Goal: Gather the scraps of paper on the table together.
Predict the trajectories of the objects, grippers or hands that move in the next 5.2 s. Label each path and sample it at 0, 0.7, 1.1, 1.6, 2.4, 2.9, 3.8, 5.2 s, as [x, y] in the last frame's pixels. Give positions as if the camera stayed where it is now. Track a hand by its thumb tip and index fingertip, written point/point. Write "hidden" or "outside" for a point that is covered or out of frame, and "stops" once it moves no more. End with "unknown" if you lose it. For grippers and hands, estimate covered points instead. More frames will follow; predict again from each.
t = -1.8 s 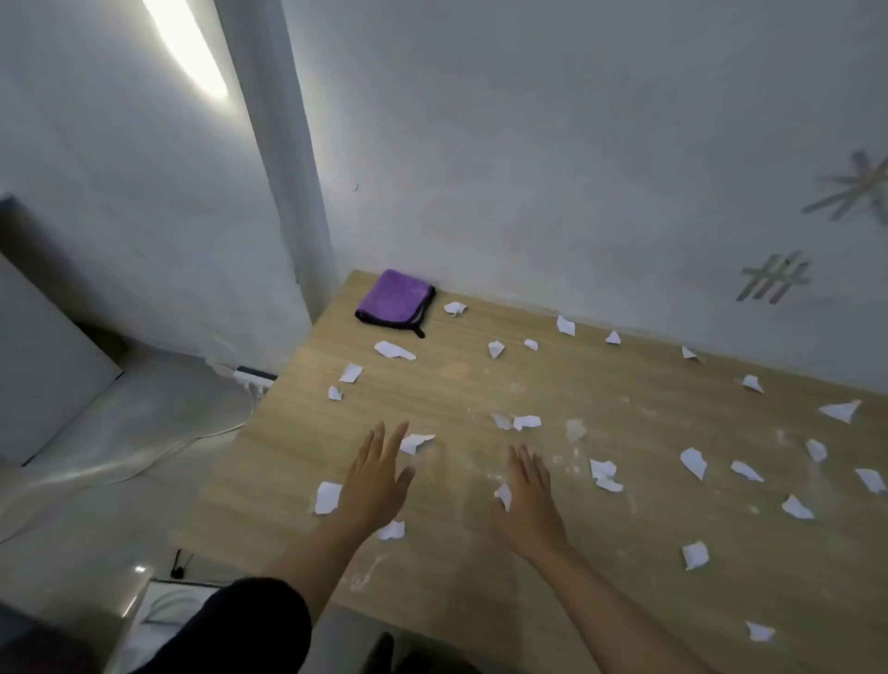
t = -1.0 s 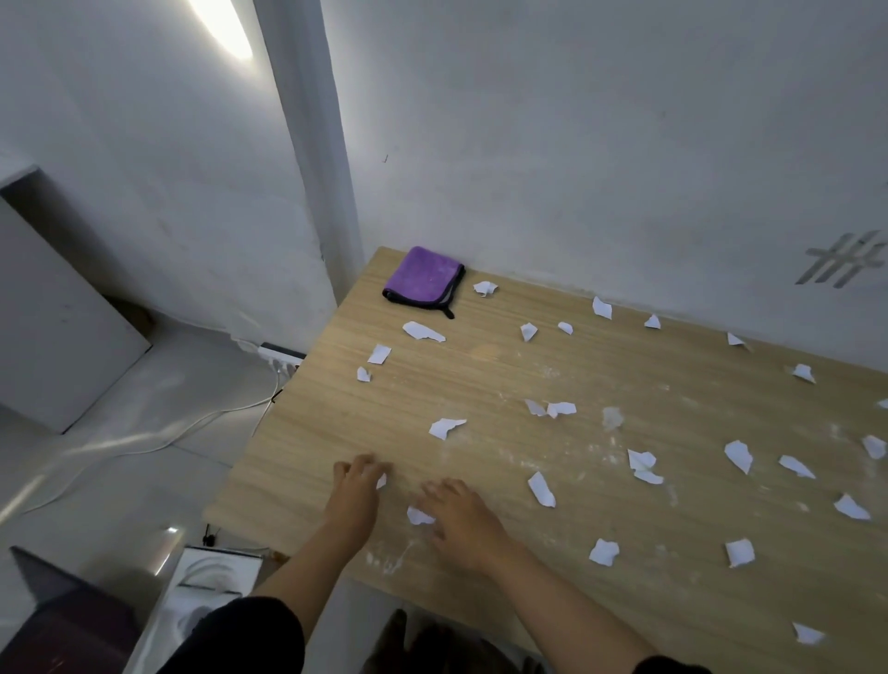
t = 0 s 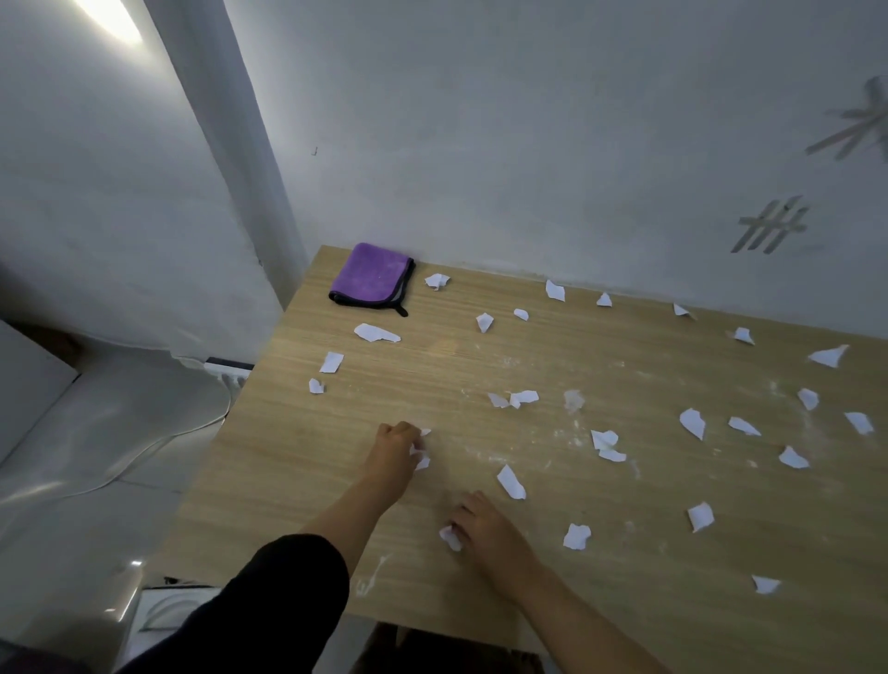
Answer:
white paper scrap: [422, 461] [430, 459] [498, 487] [535, 533] hidden hidden hidden hidden
white paper scrap: [511, 482] [506, 491] [573, 524] [557, 533] hidden hidden hidden hidden
white paper scrap: [523, 397] [523, 397] [523, 397] [523, 397] [523, 397] [525, 398] [550, 514] hidden
white paper scrap: [606, 443] [606, 443] [606, 443] [606, 443] [606, 443] [616, 442] [570, 526] hidden
left hand: [419, 452]/[422, 439] [418, 451]/[424, 445] [490, 477]/[493, 467] [532, 525]/[524, 520] [529, 435]/[521, 421] [507, 420]/[515, 405] [536, 512]/[534, 511] [709, 512]/[710, 501]
right hand: [452, 524]/[453, 532] [514, 490]/[504, 466] [581, 523]/[575, 524] [546, 522]/[548, 529] [613, 453]/[622, 415] [616, 442]/[607, 434] [583, 533]/[564, 513] [809, 481]/[800, 484]

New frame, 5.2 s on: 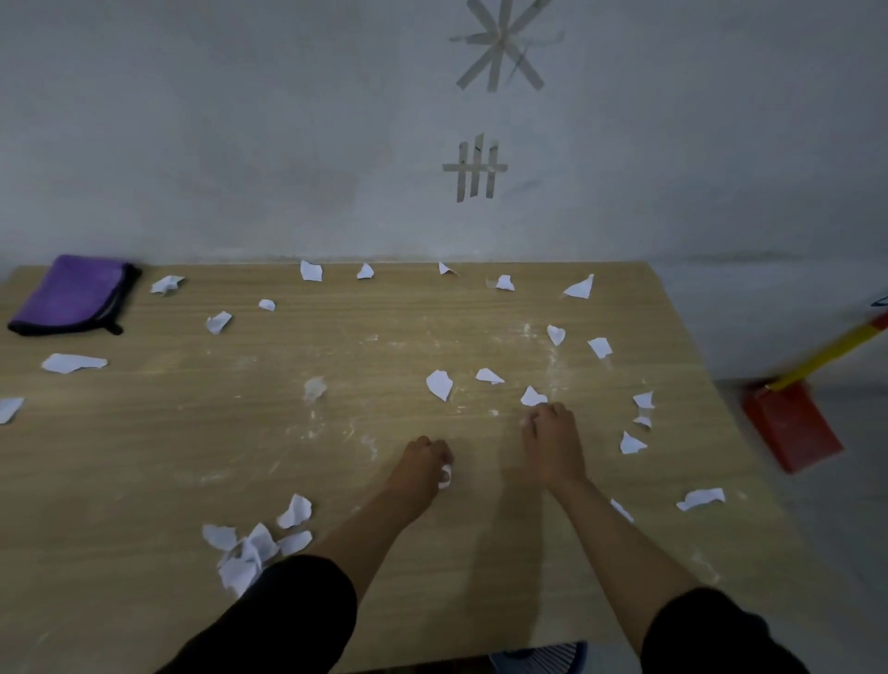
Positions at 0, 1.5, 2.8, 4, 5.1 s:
white paper scrap: [440, 385] [367, 435] hidden hidden hidden
white paper scrap: [533, 397] [416, 412] hidden hidden hidden
white paper scrap: [8, 409] [8, 409] [8, 409] [43, 374] [110, 339]
long white paper scrap: [72, 363] [72, 363] [72, 363] [100, 309] [220, 289]
left hand: [442, 475]/[446, 462] [363, 423]/[359, 412] outside [42, 372]/[36, 371] [101, 336]/[109, 338]
right hand: [530, 420]/[527, 423] [422, 422]/[423, 424] [64, 386]/[63, 376] [104, 307]/[113, 308] [224, 290]/[227, 280]

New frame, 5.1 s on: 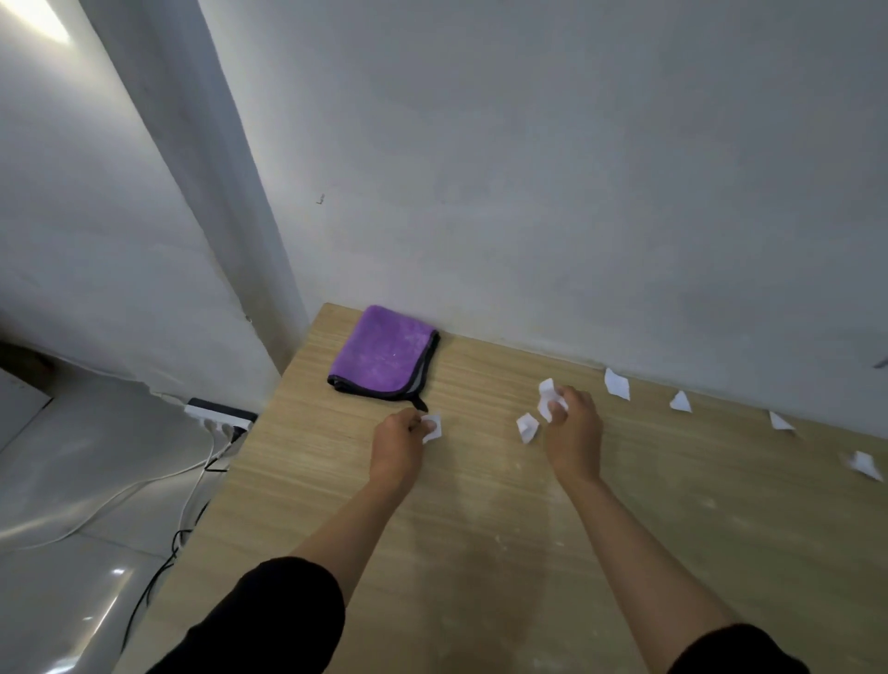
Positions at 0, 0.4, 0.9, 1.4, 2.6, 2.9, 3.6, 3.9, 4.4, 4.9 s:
white paper scrap: [431, 427] [525, 449] [551, 493] outside hidden hidden hidden hidden hidden hidden
long white paper scrap: [547, 396] [571, 426] [594, 494] outside hidden hidden hidden hidden hidden hidden
white paper scrap: [617, 385] [617, 385] [617, 385] [617, 385] [617, 385] [624, 391] [659, 393] [735, 418] [789, 435] [776, 471]
white paper scrap: [680, 402] [680, 402] [680, 402] [680, 402] [680, 402] [680, 402] [804, 428] [842, 462] [845, 473] [849, 497]
left hand: [427, 423]/[430, 424] [518, 438]/[520, 431] [542, 489]/[540, 489] outside [640, 441]/[629, 426] [638, 404]/[641, 376] [680, 392]/[666, 396] [755, 417]/[746, 419] [800, 433]/[799, 426] [791, 480]/[793, 463]
right hand: [561, 404]/[557, 387] [576, 434]/[570, 413] [604, 504]/[586, 475] outside/[637, 653] [752, 467]/[736, 440] [713, 421]/[698, 391] [817, 436]/[800, 430] [857, 472]/[859, 460] [860, 496]/[856, 480] [883, 515]/[844, 499]

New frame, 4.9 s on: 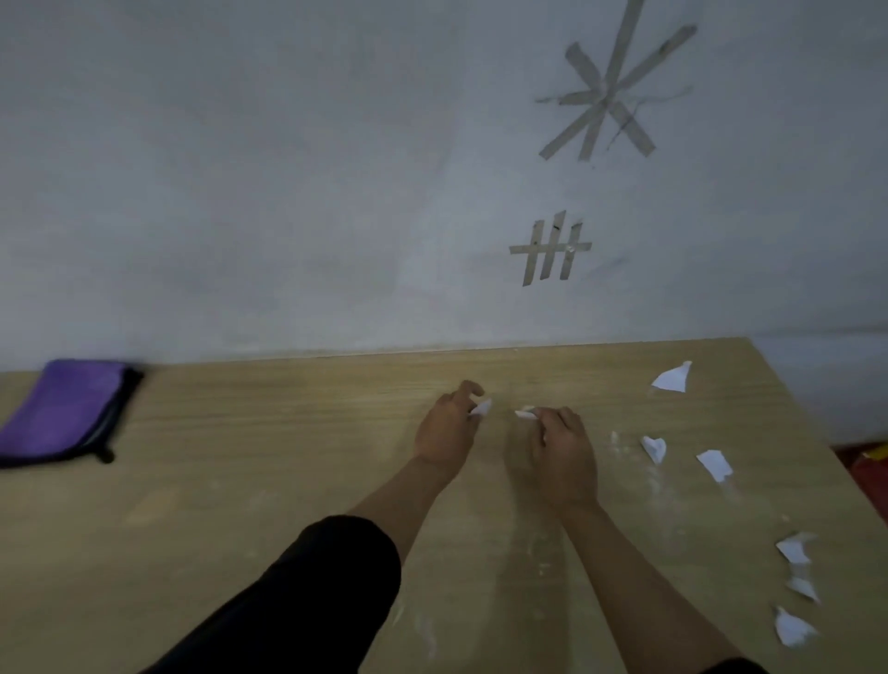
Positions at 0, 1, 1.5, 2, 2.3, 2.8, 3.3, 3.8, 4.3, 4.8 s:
white paper scrap: [792, 550] [792, 550] [792, 550] [792, 550] [792, 550] [792, 550] [792, 550] [798, 589] [587, 632] hidden
white paper scrap: [792, 628] [792, 628] [792, 628] [792, 628] [792, 628] [792, 628] [800, 632] [764, 639] [511, 629] hidden
long white paper scrap: hidden outside outside outside outside outside [797, 584] hidden hidden hidden
left hand: [478, 413]/[479, 396] outside outside outside outside outside outside/[813, 615] [768, 655]/[762, 642] [504, 667]/[510, 648] outside
right hand: [535, 423]/[526, 415] outside outside outside outside outside [825, 588]/[806, 575] [819, 605]/[808, 594] [600, 653]/[581, 623] outside

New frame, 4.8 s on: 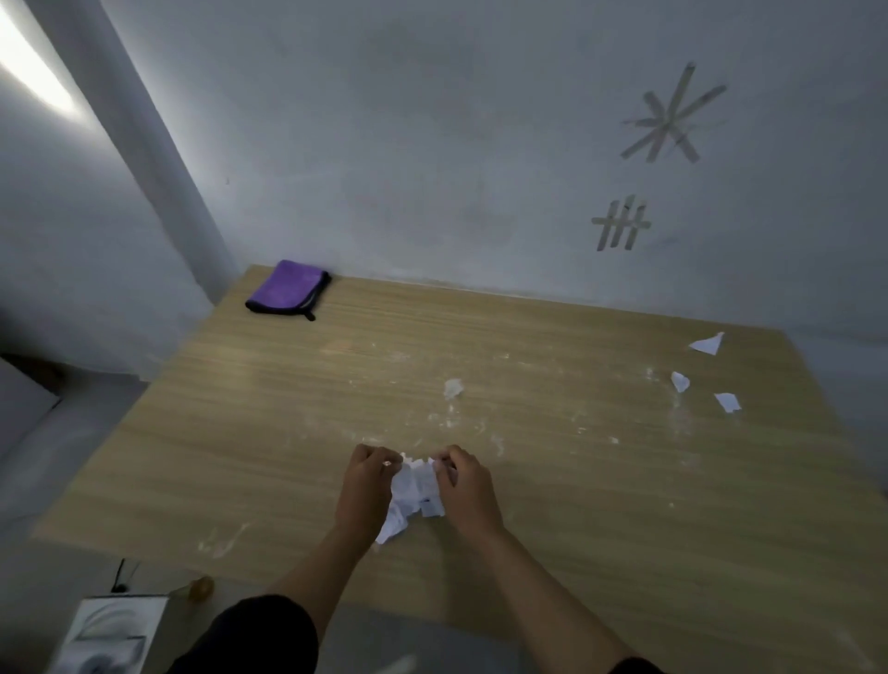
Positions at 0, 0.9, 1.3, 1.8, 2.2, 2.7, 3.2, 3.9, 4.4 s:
triangular white paper scrap: [708, 343] [708, 343] [708, 343] [708, 343] [696, 349] [662, 346] [511, 404] hidden hidden
heart-shaped white paper scrap: [680, 381] [680, 381] [680, 381] [683, 386] [648, 356] [609, 342] [486, 396] hidden hidden
white paper scrap: [727, 402] [727, 402] [727, 402] [720, 378] [709, 341] [686, 338] [538, 389] hidden hidden
left hand: [389, 466]/[395, 465] [513, 440]/[525, 429] [648, 392]/[643, 369] [674, 381]/[687, 382] [645, 355]/[653, 355] [606, 344]/[608, 345] [491, 391]/[488, 381] [399, 530]/[377, 466] [397, 498]/[391, 453]
right hand: [439, 459]/[433, 463] [612, 440]/[600, 427] [731, 411]/[723, 393] [722, 380]/[724, 380] [704, 339]/[703, 345] [680, 339]/[677, 337] [528, 389]/[526, 381] [394, 497]/[413, 452] [399, 503]/[399, 457]

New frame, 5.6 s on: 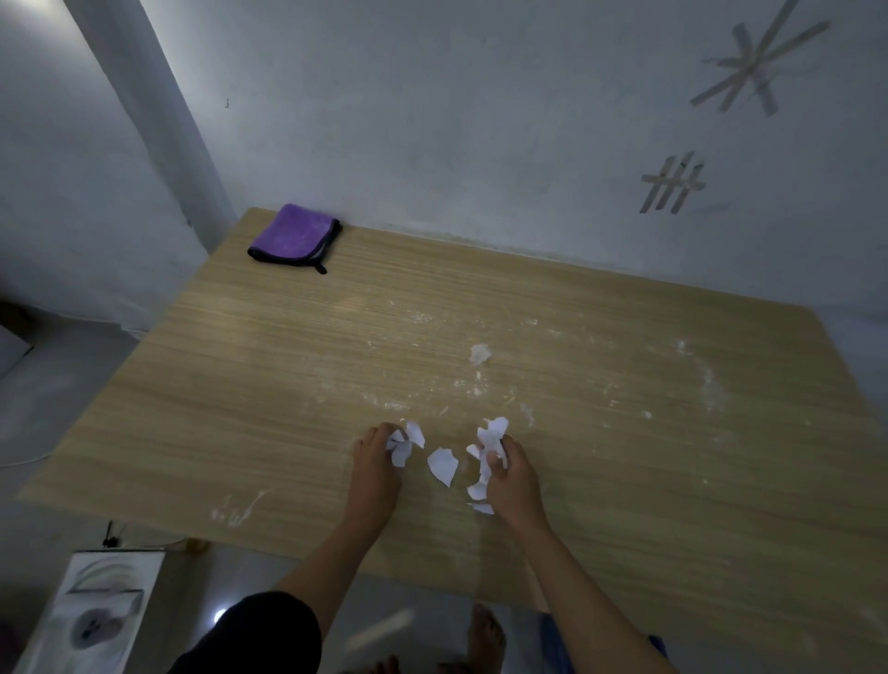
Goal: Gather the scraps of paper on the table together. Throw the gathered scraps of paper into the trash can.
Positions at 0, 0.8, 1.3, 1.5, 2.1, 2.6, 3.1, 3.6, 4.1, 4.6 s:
bunch of white paper scraps: [488, 456] [480, 439] [534, 435] [567, 442] [750, 580] outside outside [638, 653] [621, 672] [621, 672]
left hand: [394, 457]/[406, 447] [366, 451]/[376, 438] [416, 455]/[432, 445] [442, 461]/[463, 452] [631, 590]/[651, 588] outside [647, 668]/[656, 666] [621, 645]/[606, 653] [618, 653]/[605, 638] [620, 662]/[623, 658]
right hand: [492, 452]/[485, 436] [480, 435]/[480, 427] [530, 431]/[527, 417] [560, 437]/[558, 425] [747, 572]/[738, 549] outside outside/[706, 657] [634, 656]/[641, 645] [637, 637]/[635, 636] [645, 640]/[643, 657]

